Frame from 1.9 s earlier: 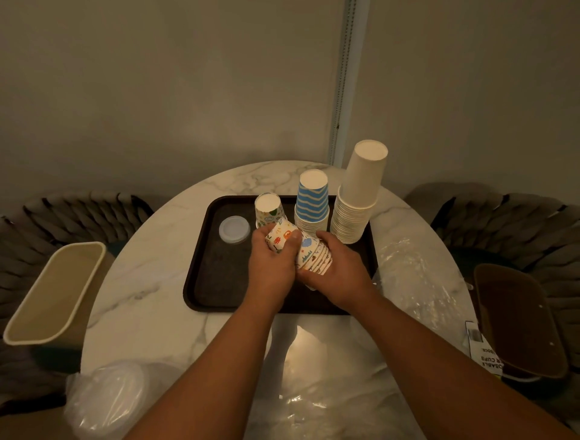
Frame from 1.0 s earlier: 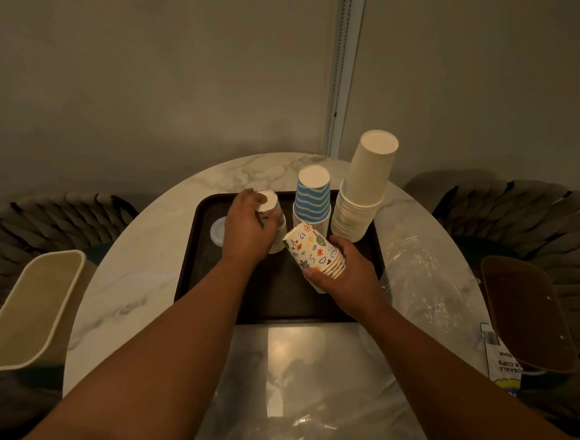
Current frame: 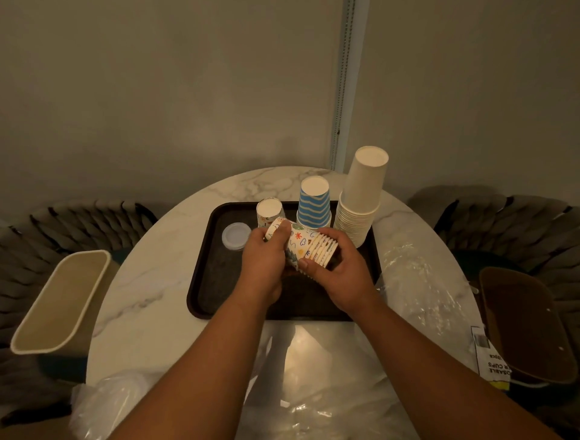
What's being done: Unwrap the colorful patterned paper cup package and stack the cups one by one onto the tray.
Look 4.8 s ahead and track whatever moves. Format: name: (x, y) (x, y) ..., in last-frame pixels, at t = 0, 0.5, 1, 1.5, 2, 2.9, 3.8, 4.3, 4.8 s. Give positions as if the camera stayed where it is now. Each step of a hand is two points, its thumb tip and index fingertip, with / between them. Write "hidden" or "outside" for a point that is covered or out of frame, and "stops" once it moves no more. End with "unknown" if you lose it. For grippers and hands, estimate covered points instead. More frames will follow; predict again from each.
stack of colorful patterned paper cups: (311, 249) (315, 239) (319, 241) (315, 246) (319, 241) (315, 245) (320, 258) (319, 256) (308, 262)
colorful patterned paper cup: (283, 234) (268, 191) (269, 210) (271, 215) (271, 215) hidden hidden hidden hidden
colorful patterned paper cup: hidden hidden hidden (285, 236) (268, 176) (269, 210) hidden hidden hidden
colorful patterned paper cup: hidden hidden hidden hidden hidden (297, 235) (268, 190) (271, 211) (270, 214)
left hand: (286, 223)/(285, 226) (278, 193)/(263, 180) (281, 200)/(267, 191) (293, 230)/(282, 222) (276, 179)/(261, 157) (296, 232)/(282, 217) (277, 194)/(263, 174) (277, 206)/(263, 197) (294, 252)/(289, 246)
right hand: (299, 262)/(317, 231) (310, 251)/(331, 226) (318, 250)/(335, 228) (307, 257)/(322, 232) (315, 252)/(335, 229) (316, 252)/(325, 231) (316, 272)/(338, 244) (320, 268)/(338, 241) (308, 284)/(324, 246)

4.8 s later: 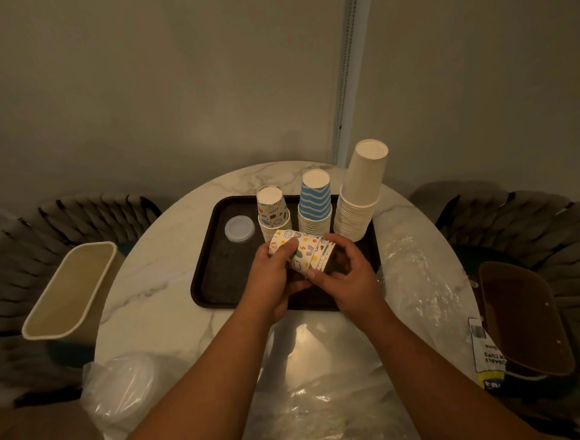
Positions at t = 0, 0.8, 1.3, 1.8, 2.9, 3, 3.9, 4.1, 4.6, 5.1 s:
stack of colorful patterned paper cups: (308, 252) (323, 245) (318, 243) (320, 243) (319, 244) (321, 242) (307, 236) (293, 225) (272, 182) (274, 197)
colorful patterned paper cup: (289, 247) (274, 200) (272, 206) (272, 206) hidden hidden hidden hidden hidden hidden
colorful patterned paper cup: hidden hidden (299, 234) (268, 164) (269, 191) hidden hidden hidden hidden hidden
colorful patterned paper cup: hidden hidden hidden hidden (283, 216) (268, 180) (270, 197) (270, 197) hidden hidden
left hand: (295, 242)/(290, 237) (283, 206)/(269, 188) (309, 228)/(299, 219) (277, 170)/(259, 147) (284, 206)/(264, 194) (277, 177)/(252, 156) (308, 232)/(294, 219) (296, 224)/(275, 208) (278, 190)/(264, 166) (280, 187)/(269, 184)
right hand: (308, 273)/(323, 237) (323, 262)/(346, 233) (314, 260)/(335, 230) (321, 260)/(342, 231) (321, 260)/(337, 231) (325, 257)/(342, 230) (313, 254)/(330, 228) (300, 256)/(318, 223) (295, 266)/(305, 255) (288, 280)/(302, 253)

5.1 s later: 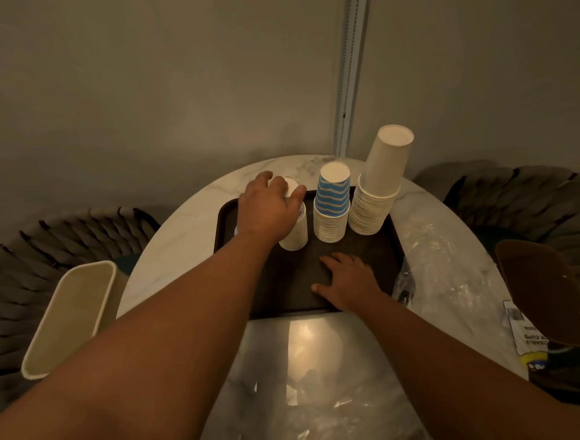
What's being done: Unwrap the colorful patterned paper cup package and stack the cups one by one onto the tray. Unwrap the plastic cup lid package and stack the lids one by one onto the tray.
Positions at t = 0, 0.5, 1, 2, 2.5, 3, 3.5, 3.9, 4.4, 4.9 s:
clear plastic lid bag with yellow label: (167, 430) (167, 430) outside (193, 412) (216, 394) (201, 396) (205, 417) (209, 434) outside outside
stack of translucent plastic lids: (167, 429) (167, 429) (167, 429) (184, 422) (194, 414) (193, 416) (197, 417) (198, 428) (206, 412) (195, 426)
left hand: (299, 184)/(283, 182) (193, 215)/(181, 207) (153, 415)/(146, 384) (177, 410)/(180, 385) (183, 405)/(186, 388) (169, 403)/(171, 382) (170, 410)/(166, 385) (174, 406)/(172, 380) (172, 403)/(174, 376) (158, 402)/(156, 387)
right hand: (312, 282)/(322, 252) (293, 331)/(293, 293) (255, 400)/(252, 374) (194, 345)/(187, 346) (254, 342)/(232, 353) (240, 345)/(219, 357) (228, 439)/(223, 412) outside outside outside

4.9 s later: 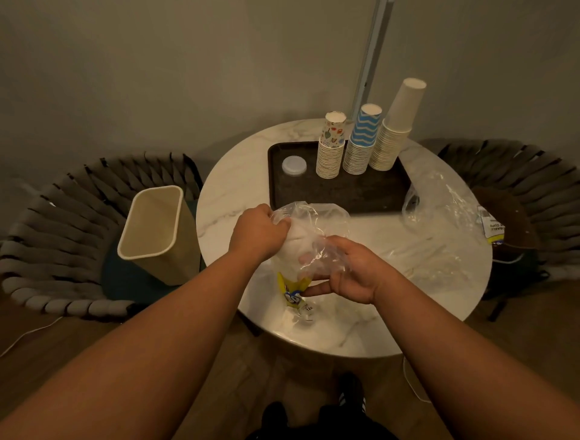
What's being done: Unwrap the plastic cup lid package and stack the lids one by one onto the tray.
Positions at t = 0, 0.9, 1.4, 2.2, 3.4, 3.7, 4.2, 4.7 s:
clear plastic lid bag with yellow label: (306, 254) (359, 201) (437, 188) (406, 179) (372, 245) (372, 239) (362, 234) (362, 234)
left hand: (285, 213)/(274, 216) (340, 120)/(329, 155) (436, 149)/(429, 139) (435, 142)/(420, 125) (364, 244)/(358, 236) (367, 239)/(361, 225) (339, 218)/(319, 196) (310, 251)/(304, 217)
right hand: (318, 240)/(306, 251) (393, 163)/(415, 122) (461, 137)/(457, 125) (422, 178)/(411, 179) (387, 237)/(389, 237) (386, 229)/(383, 227) (339, 231)/(330, 209) (288, 283)/(297, 257)

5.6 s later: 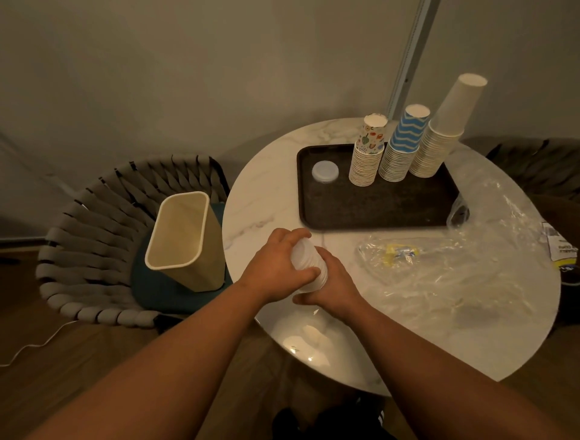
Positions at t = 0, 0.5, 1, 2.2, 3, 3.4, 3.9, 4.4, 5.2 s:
stack of translucent plastic lids: (308, 268) (378, 196) (414, 162) (379, 172) (377, 174) (373, 174) (379, 169) (374, 178) (372, 178)
translucent plastic lid: hidden hidden hidden (329, 145) (330, 172) (331, 168) (332, 163) (334, 156) hidden
translucent plastic lid: hidden hidden hidden hidden hidden hidden (381, 159) (343, 119) (331, 165)
left hand: (318, 269)/(310, 229) (394, 201)/(389, 151) (429, 162)/(421, 115) (336, 161)/(331, 130) (333, 186)/(337, 158) (383, 163)/(385, 136) (384, 177)/(392, 139) (347, 138)/(343, 107) (333, 183)/(330, 153)
right hand: (288, 300)/(308, 251) (345, 233)/(366, 193) (379, 197)/(398, 162) (356, 195)/(379, 166) (354, 196)/(377, 170) (351, 197)/(371, 169) (351, 195)/(372, 166) (355, 201)/(375, 171) (353, 202)/(373, 172)

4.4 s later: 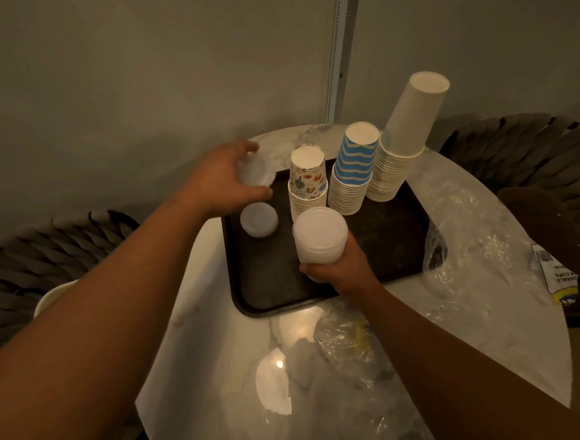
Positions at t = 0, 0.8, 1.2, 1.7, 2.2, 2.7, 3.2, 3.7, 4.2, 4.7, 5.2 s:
translucent plastic lid: (256, 171) (263, 216) (260, 216) (257, 215) (257, 215) hidden hidden hidden hidden hidden hidden
translucent plastic lid: hidden hidden hidden (327, 231) (260, 170) (263, 216) (268, 218) (263, 217) (258, 215) hidden hidden
translucent plastic lid: hidden hidden hidden hidden hidden hidden hidden hidden (327, 233) (312, 198) (258, 209)
left hand: (271, 191)/(258, 143) (271, 238)/(262, 193) (333, 223)/(326, 182) (338, 255)/(339, 196) (273, 193)/(268, 145) (269, 234)/(270, 195) (276, 235)/(277, 204) (305, 216)/(299, 192) (332, 261)/(339, 187) (317, 226)/(314, 154) (265, 228)/(263, 188)

